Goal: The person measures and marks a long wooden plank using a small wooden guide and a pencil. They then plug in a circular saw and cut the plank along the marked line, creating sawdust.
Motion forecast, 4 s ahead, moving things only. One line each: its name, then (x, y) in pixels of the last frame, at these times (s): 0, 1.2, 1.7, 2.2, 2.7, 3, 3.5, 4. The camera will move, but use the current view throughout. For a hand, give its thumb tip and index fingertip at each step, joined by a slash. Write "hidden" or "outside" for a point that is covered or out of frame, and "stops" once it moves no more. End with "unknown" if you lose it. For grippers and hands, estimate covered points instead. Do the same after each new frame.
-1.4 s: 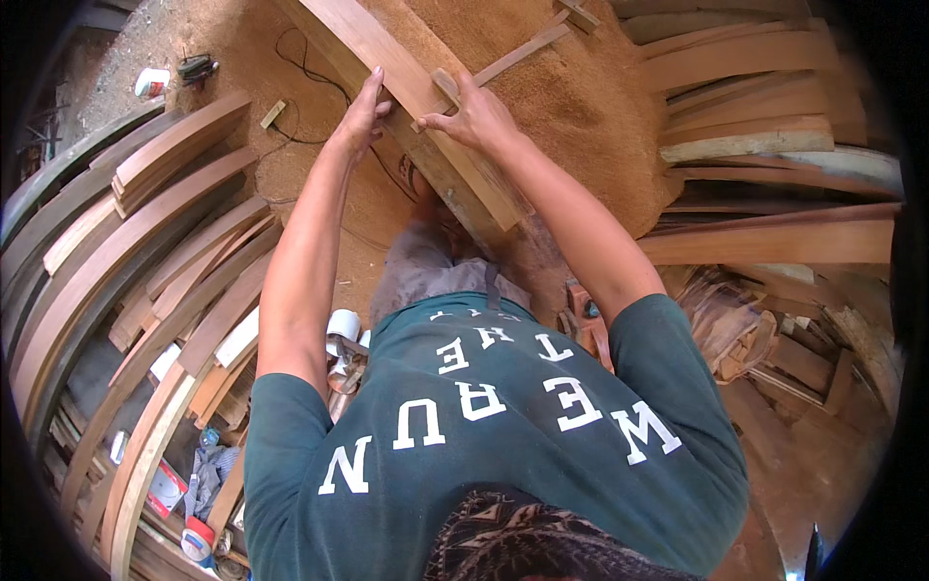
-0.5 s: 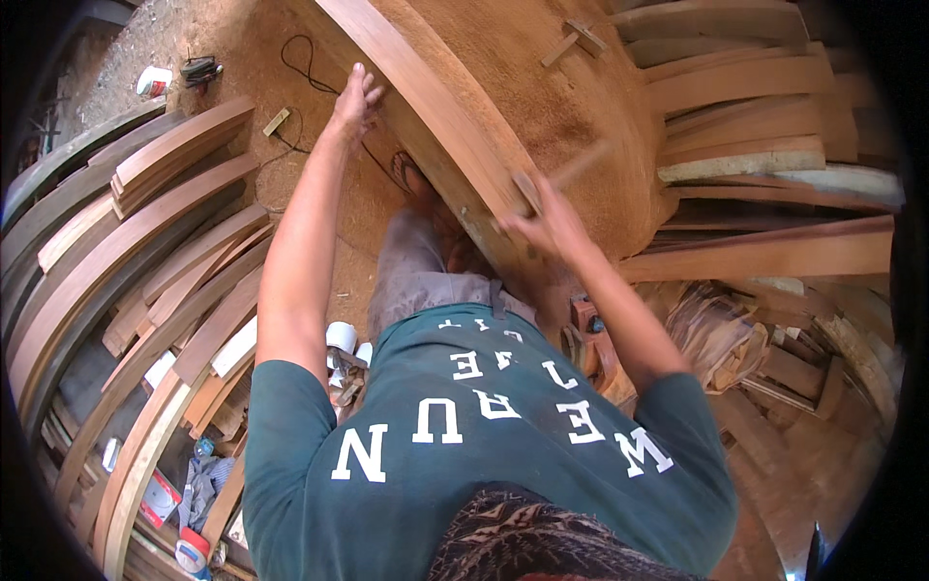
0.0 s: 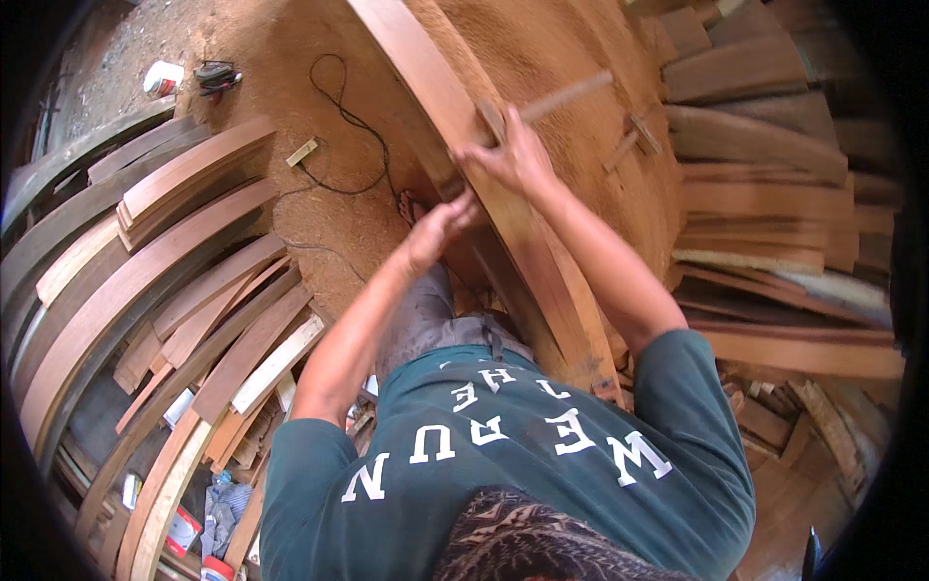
long wooden plank: (443, 96) outside outside outside outside outside outside outside
wooden marking gauge: (502, 119) outside outside outside outside outside outside hidden
left hand: (459, 202)/(469, 189) (355, 66)/(375, 28) (310, 29)/(338, 8) outside outside outside outside outside
right hand: (456, 156)/(504, 107) outside outside outside outside outside outside unknown

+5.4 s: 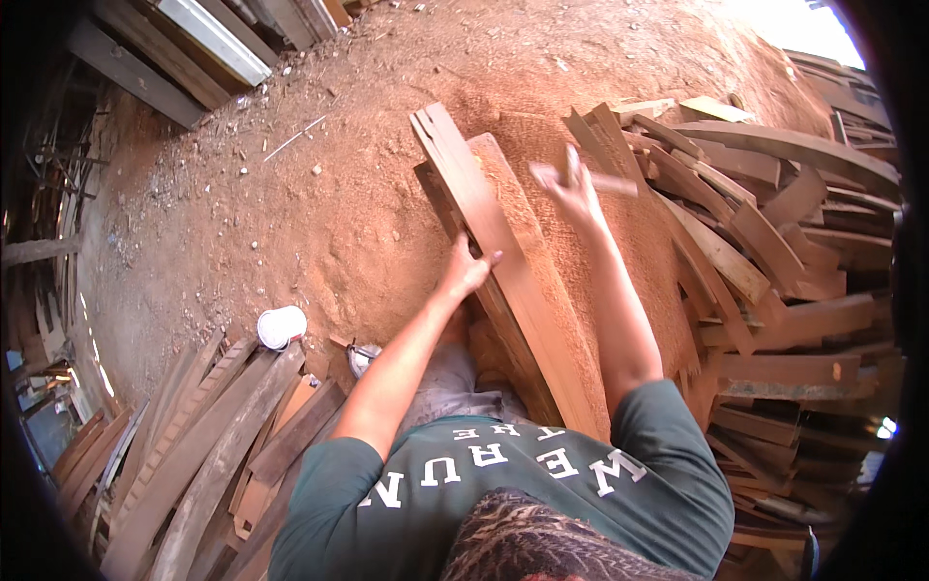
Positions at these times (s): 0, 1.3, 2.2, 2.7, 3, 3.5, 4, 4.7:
long wooden plank: (534, 320) (547, 387) (568, 384) (563, 393) (562, 411) (624, 517) stops
wooden marking gauge: (566, 177) (607, 496) (632, 468) (631, 457) (636, 468) (658, 522) (641, 541) outside
left hand: (499, 251)/(471, 226) (559, 436)/(591, 423) (606, 419)/(610, 396) (607, 408)/(602, 387) (602, 414)/(607, 397) (649, 533)/(670, 496) (629, 553)/(647, 541) outside/(625, 577)
right hand: (532, 180)/(572, 144) (595, 499)/(613, 492) (628, 470)/(641, 465) (629, 458)/(639, 455) (630, 473)/(645, 461) (652, 529)/(658, 513) (629, 547)/(640, 535) (521, 550)/(522, 547)

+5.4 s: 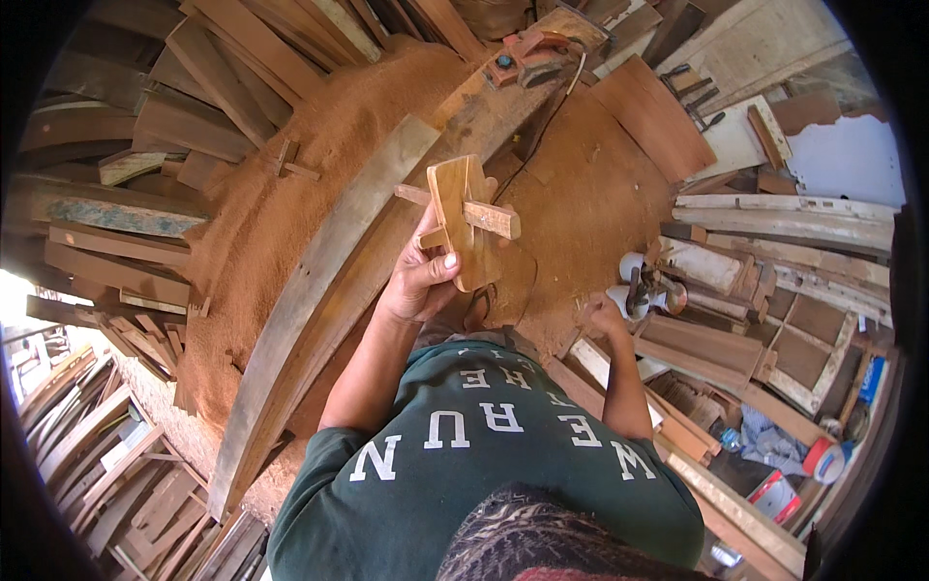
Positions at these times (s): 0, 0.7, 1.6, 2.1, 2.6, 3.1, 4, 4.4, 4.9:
wooden marking gauge: (462, 215) (430, 91) (451, 55) (426, 125) (416, 323) (416, 371) (416, 317) (426, 266) (428, 227)
metal try square: (584, 23) (584, 23) (589, 17) (459, 17) (410, 200) (399, 260) (418, 200) (432, 150) (441, 118)
left hand: (466, 262)/(462, 179) (449, 104)/(422, 82) (474, 57)/(424, 57) (458, 118)/(398, 130) (437, 314)/(394, 331) (428, 368)/(398, 371) (430, 311)/(395, 319) (437, 257)/(401, 271) (443, 216)/(406, 230)
right hand: (585, 306)/(591, 299) (575, 160)/(580, 155) (606, 34)/(608, 33) (498, 9)/outside (430, 162)/(399, 172) (413, 222)/(384, 235) (440, 163)/(409, 171) (453, 116)/(425, 123) (456, 90)/(432, 91)

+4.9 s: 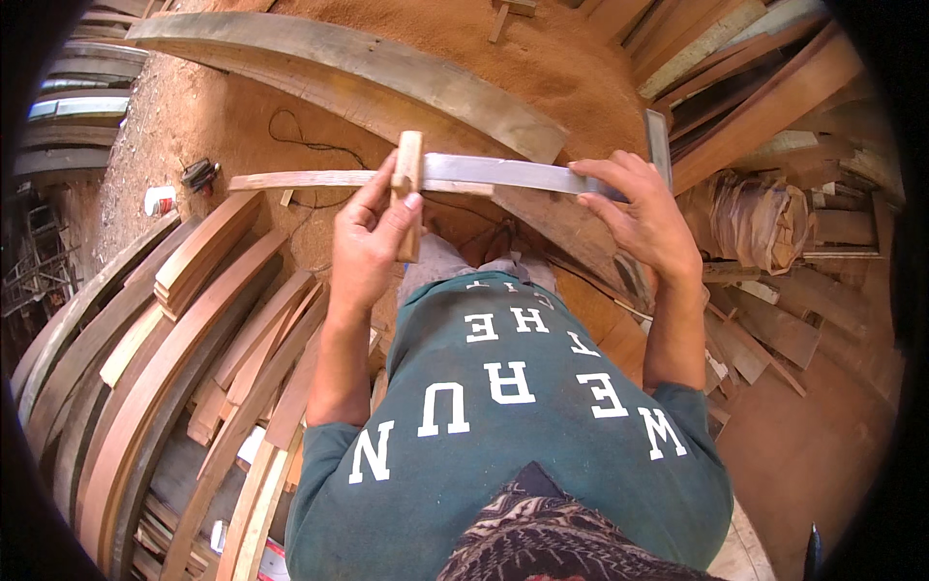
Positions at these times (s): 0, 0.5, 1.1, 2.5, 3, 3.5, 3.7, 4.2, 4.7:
long wooden plank: (334, 48) (334, 48) (334, 48) (298, 75) (298, 118) (306, 115) (306, 118) (281, 111) (291, 122)
wooden marking gauge: (408, 180) (480, 186) (584, 222) (509, 131) (511, 163) (512, 182) (496, 195) (452, 228) (461, 228)
metal try square: (549, 177) (692, 308) (677, 315) hidden hidden hidden hidden hidden hidden
left hand: (420, 197)/(405, 154) (481, 201)/(473, 162) (591, 254)/(580, 198) (477, 172)/(471, 182) (451, 226)/(420, 243) (455, 211)/(429, 230) (451, 218)/(454, 216) (441, 242)/(436, 229) (449, 241)/(442, 227)
right hand: (590, 193)/(586, 163) (692, 304)/(698, 304) (691, 312)/(698, 314) (500, 138)/(509, 115) (510, 183)/(505, 153) (514, 201)/(511, 169) (493, 222)/(492, 179) (452, 269)/(453, 217) (457, 267)/(459, 214)

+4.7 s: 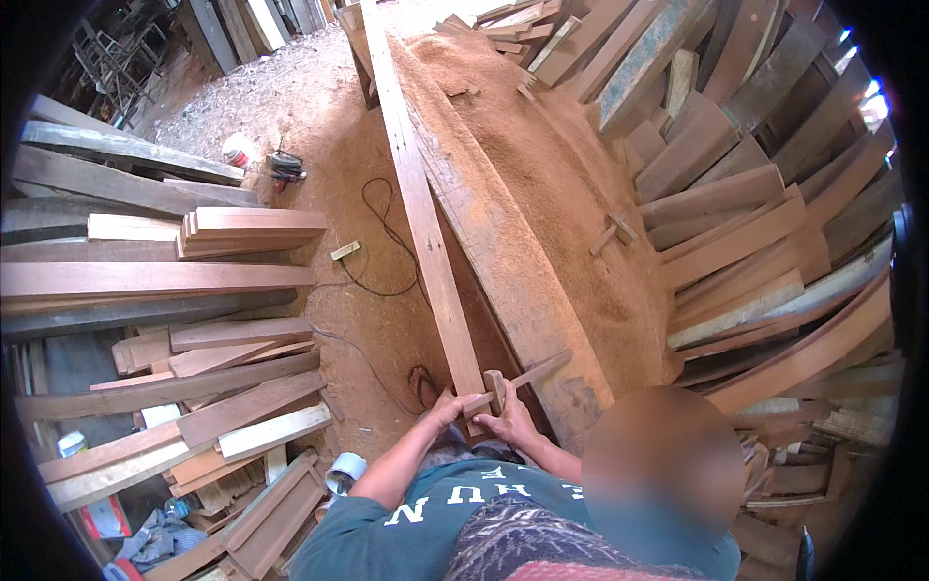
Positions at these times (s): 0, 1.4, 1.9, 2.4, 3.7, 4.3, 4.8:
long wooden plank: (420, 211) (443, 132) stops
wooden marking gauge: (498, 391) (545, 292) (444, 195) (434, 8) hidden hidden hidden
left hand: (479, 394)/(474, 379) (394, 421)/(391, 408) (94, 137)/(86, 116) unknown
right hand: (477, 419)/(502, 379) (522, 305)/(544, 277) (428, 213)/(450, 184) (416, 21)/outside outside unknown

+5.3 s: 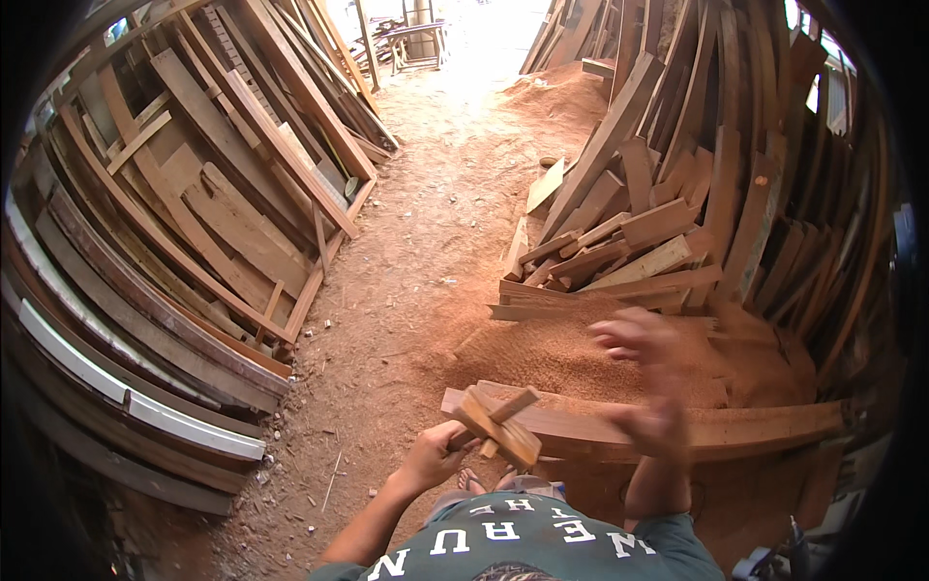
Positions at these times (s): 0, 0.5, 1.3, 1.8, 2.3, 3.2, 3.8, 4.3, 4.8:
long wooden plank: (697, 431) (697, 431) (697, 431) (697, 431) (697, 431) (588, 369) (592, 393) (599, 391) (586, 390)
wooden marking gauge: (495, 426) (491, 405) (520, 395) (609, 384) (628, 452) (537, 462) (544, 468) (481, 435) (471, 430)
left hand: (477, 444)/(477, 434) (478, 425)/(476, 417) (504, 412)/(502, 408) (576, 407)/(582, 393) (592, 444)/(619, 419) (444, 417)/(466, 410) (430, 414)/(462, 409) (419, 388)/(457, 394) (417, 385)/(457, 394)

